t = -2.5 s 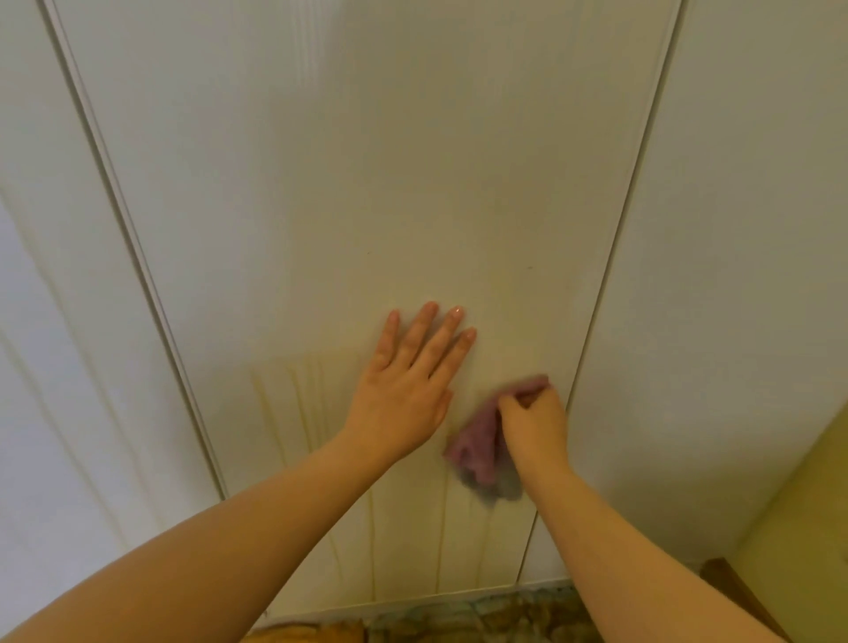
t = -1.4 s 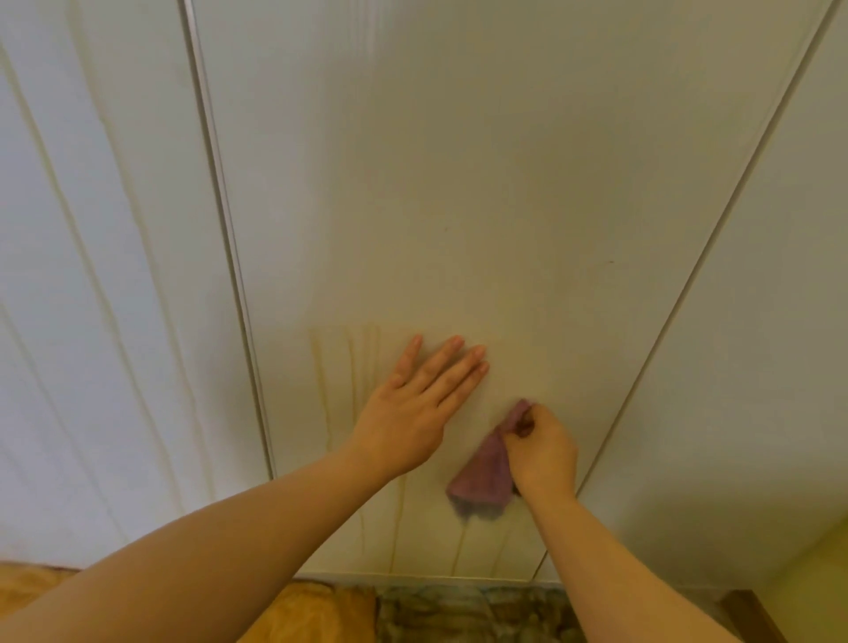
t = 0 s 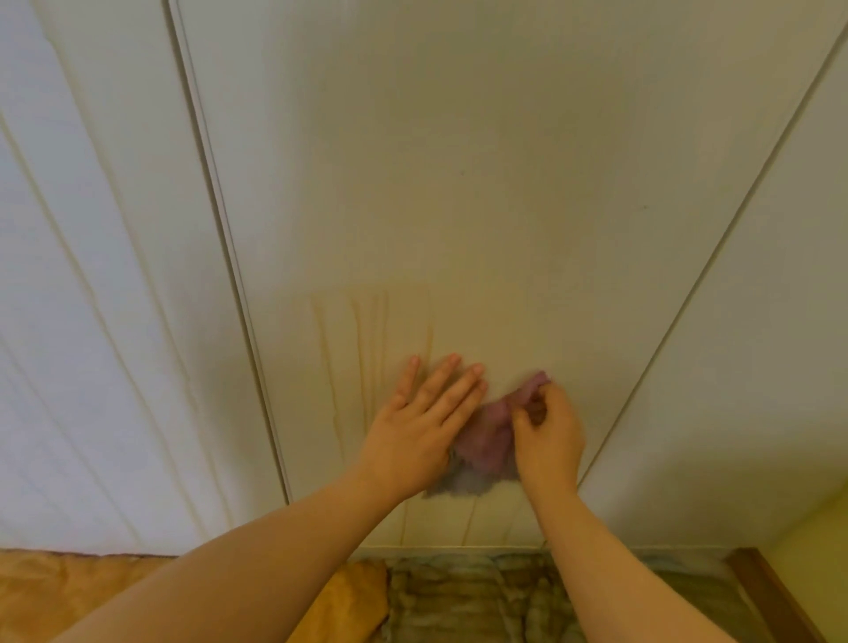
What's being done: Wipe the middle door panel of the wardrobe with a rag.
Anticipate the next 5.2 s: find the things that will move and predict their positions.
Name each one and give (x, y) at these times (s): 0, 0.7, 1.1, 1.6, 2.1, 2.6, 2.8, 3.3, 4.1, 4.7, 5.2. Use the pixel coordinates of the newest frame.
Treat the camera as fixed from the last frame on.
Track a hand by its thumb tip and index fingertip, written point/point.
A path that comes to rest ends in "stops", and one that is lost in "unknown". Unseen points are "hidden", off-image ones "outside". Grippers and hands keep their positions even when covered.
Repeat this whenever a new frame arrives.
purple and gray rag: (488, 440) (489, 459) (505, 461) (525, 461) (518, 488) (506, 524) (541, 512) (499, 541) (463, 534) (522, 488) (527, 488)
left hand: (450, 422)/(477, 371) (457, 472)/(472, 419) (448, 499)/(462, 442) (464, 492)/(466, 443) (461, 503)/(469, 453) (449, 514)/(463, 464) (448, 521)/(463, 474) (436, 528)/(455, 484) (423, 546)/(439, 499) (428, 552)/(443, 501) (436, 516)/(446, 471)
right hand: (515, 399)/(517, 401) (499, 436)/(503, 431) (531, 437)/(541, 428) (557, 442)/(566, 431) (505, 495)/(533, 475) (486, 525)/(523, 505) (503, 521)/(545, 490) (486, 547)/(517, 526) (455, 540)/(462, 522) (457, 502)/(493, 460) (465, 505)/(500, 466)

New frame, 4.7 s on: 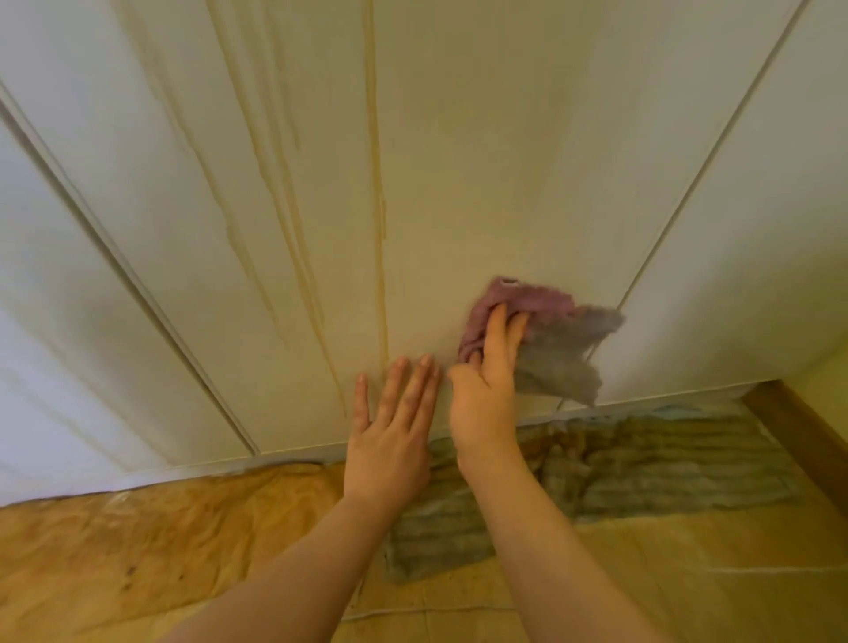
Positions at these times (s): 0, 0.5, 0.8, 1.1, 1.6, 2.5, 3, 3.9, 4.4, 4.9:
purple and gray rag: (541, 331) (547, 330) (584, 291) (539, 361) (511, 373) outside (505, 57) (342, 79) outside outside
left hand: (422, 433)/(434, 363) (428, 383)/(434, 320) (429, 348)/(436, 276) (423, 338)/(423, 253) (424, 342)/(431, 256) (296, 174)/(187, 17) (233, 80)/outside (111, 91)/outside (68, 72)/outside (135, 211)/(1, 51)
right hand: (453, 364)/(497, 303) (464, 366)/(508, 309) (508, 330)/(551, 255) (492, 378)/(544, 321) (480, 396)/(526, 343) (399, 67)/outside (342, 131)/(338, 26) (244, 107)/(214, 6) outside outside/(176, 20)

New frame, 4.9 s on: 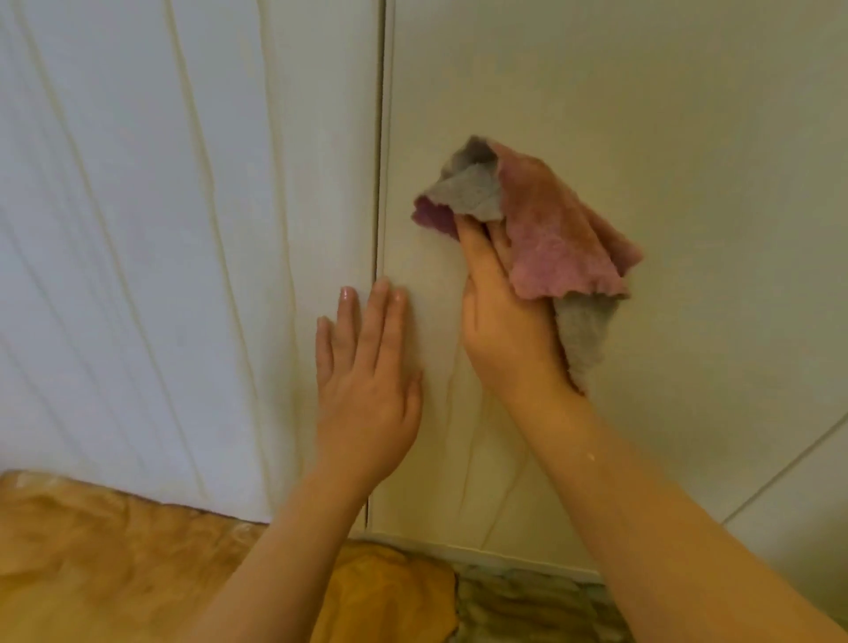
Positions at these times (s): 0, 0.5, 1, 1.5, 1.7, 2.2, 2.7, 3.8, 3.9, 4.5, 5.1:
purple and gray rag: (537, 239) (501, 384) (495, 436) (501, 457) (506, 486) (487, 502) (538, 420) (572, 411) (528, 455) (500, 544) (446, 571)
left hand: (408, 361)/(389, 278) (410, 386)/(383, 312) (395, 407)/(387, 336) (392, 439)/(392, 366) (391, 443)/(390, 367) (390, 452)/(391, 377) (416, 441)/(415, 369) (405, 440)/(406, 366) (399, 455)/(401, 384) (383, 496)/(398, 424) (382, 496)/(398, 423)
right hand: (465, 259)/(462, 254) (452, 374)/(456, 343) (452, 426)/(449, 377) (458, 466)/(459, 407) (446, 502)/(445, 446) (436, 554)/(436, 490) (487, 453)/(496, 402) (480, 415)/(497, 369) (466, 474)/(481, 429) (449, 555)/(484, 517) (477, 536)/(472, 518)

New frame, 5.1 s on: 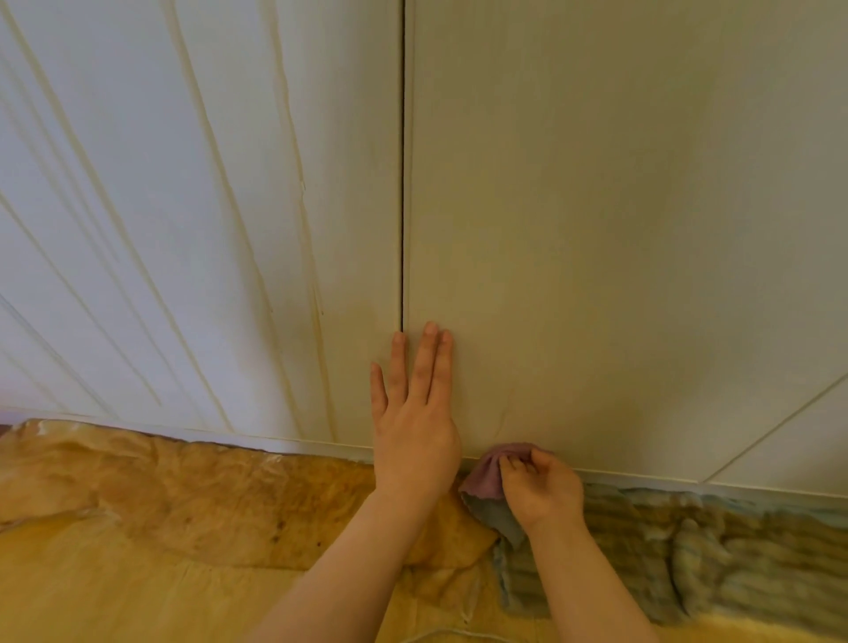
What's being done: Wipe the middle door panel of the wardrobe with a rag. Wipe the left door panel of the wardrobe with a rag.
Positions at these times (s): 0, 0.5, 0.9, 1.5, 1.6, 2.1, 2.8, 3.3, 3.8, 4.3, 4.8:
purple and gray rag: (493, 483) (493, 370) (485, 441) (517, 467) (468, 459) (557, 470) (660, 448) (468, 458) (325, 407) hidden hidden
left hand: (425, 406)/(437, 327) (462, 377)/(439, 331) (456, 409)/(445, 335) (426, 428)/(441, 354) (434, 432)/(437, 360) (464, 433)/(480, 364) (506, 450)/(523, 385) (447, 449)/(454, 432) (365, 346)/(365, 364) unknown
right hand: (524, 446)/(516, 430) (562, 332)/(515, 340) (519, 418)/(513, 405) (522, 460)/(542, 454) (473, 461)/(490, 449) (599, 443)/(612, 439) (654, 436)/(680, 417) (464, 449)/(457, 439) (351, 360)/(335, 341) unknown

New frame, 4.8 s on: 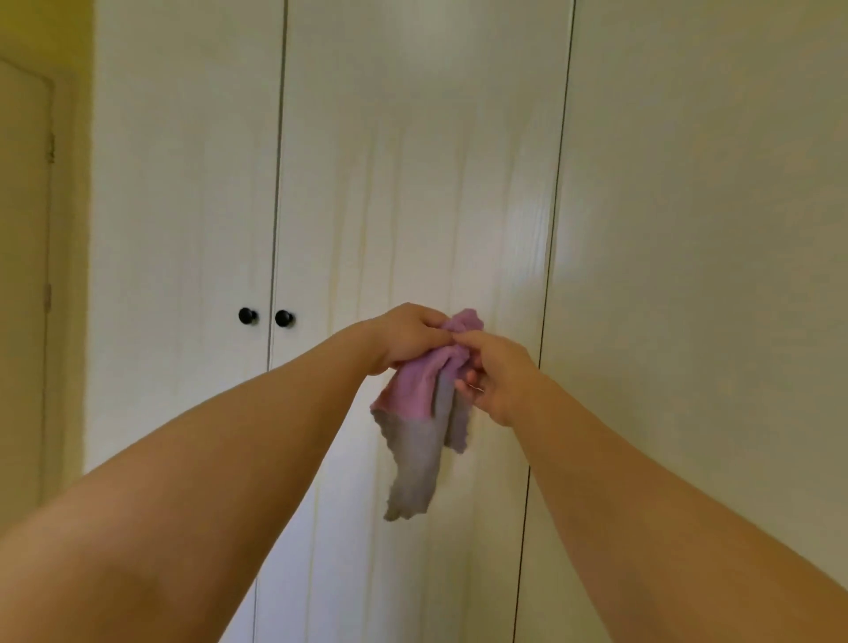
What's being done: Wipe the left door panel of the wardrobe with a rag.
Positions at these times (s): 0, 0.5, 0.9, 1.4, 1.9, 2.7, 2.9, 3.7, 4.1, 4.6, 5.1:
purple and gray rag: (421, 406) (461, 259) (493, 226) (592, 125) (546, 80) (572, 89) (513, 103) (524, 73) (500, 118) (565, 89) (536, 148)
left hand: (458, 341)/(460, 353) (454, 178)/(460, 183) (511, 151)/(514, 147) (488, 109)/(492, 71) (480, 110)/(491, 73) (431, 133)/(427, 92) (434, 151)/(432, 109) (430, 154)/(430, 109) stops
right hand: (445, 337)/(450, 341) (509, 206)/(503, 215) (515, 164)/(520, 149) (511, 111)/(508, 102) (507, 94)/(494, 73) (518, 100)/(501, 71) (483, 118)/(465, 99) (474, 80)/(455, 47) (460, 136)/(438, 108) (530, 101)/(515, 71) (488, 169)/(473, 145)

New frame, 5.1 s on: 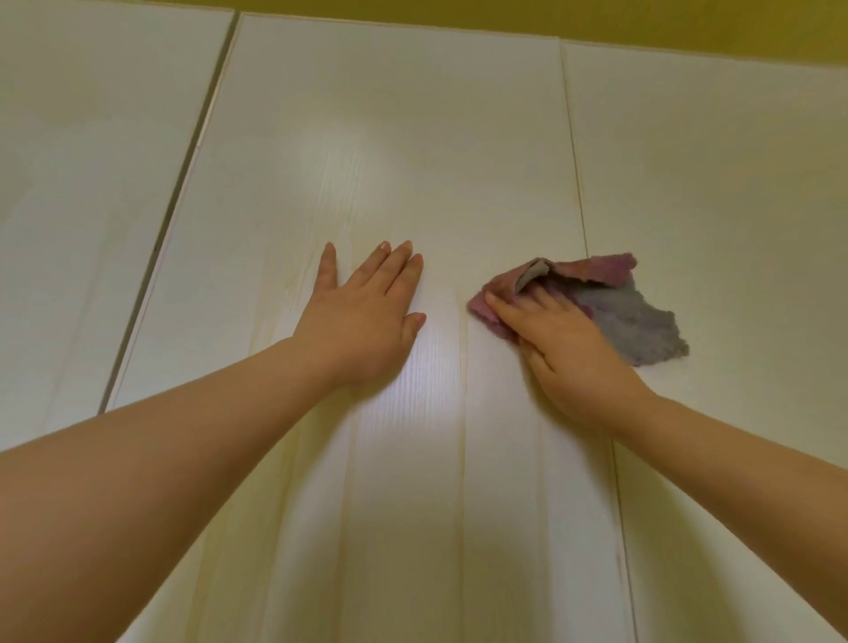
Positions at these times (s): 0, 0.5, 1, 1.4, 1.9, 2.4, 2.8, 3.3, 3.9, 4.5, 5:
purple and gray rag: (583, 302) (568, 268) (509, 285) (402, 263) (404, 237) (279, 235) (282, 203) (288, 270) (246, 133) (263, 178) (339, 242)
left hand: (418, 300)/(414, 242) (418, 300)/(416, 243) (401, 294)/(396, 220) (236, 251)/(269, 192) (182, 257)/(190, 204) (182, 262)/(185, 205) (174, 277)/(153, 214) (170, 277)/(153, 213) (138, 241)/(167, 252) (135, 234)/(174, 233) (194, 268)/(222, 220)
right hand: (514, 324)/(477, 290) (501, 271)/(471, 224) (453, 307)/(432, 277) (364, 275)/(325, 240) (320, 216)/(333, 177) (216, 248)/(194, 207) (214, 207)/(209, 174) (213, 288)/(190, 255) (181, 142)/(174, 118) (220, 194)/(198, 168) (278, 252)/(249, 219)

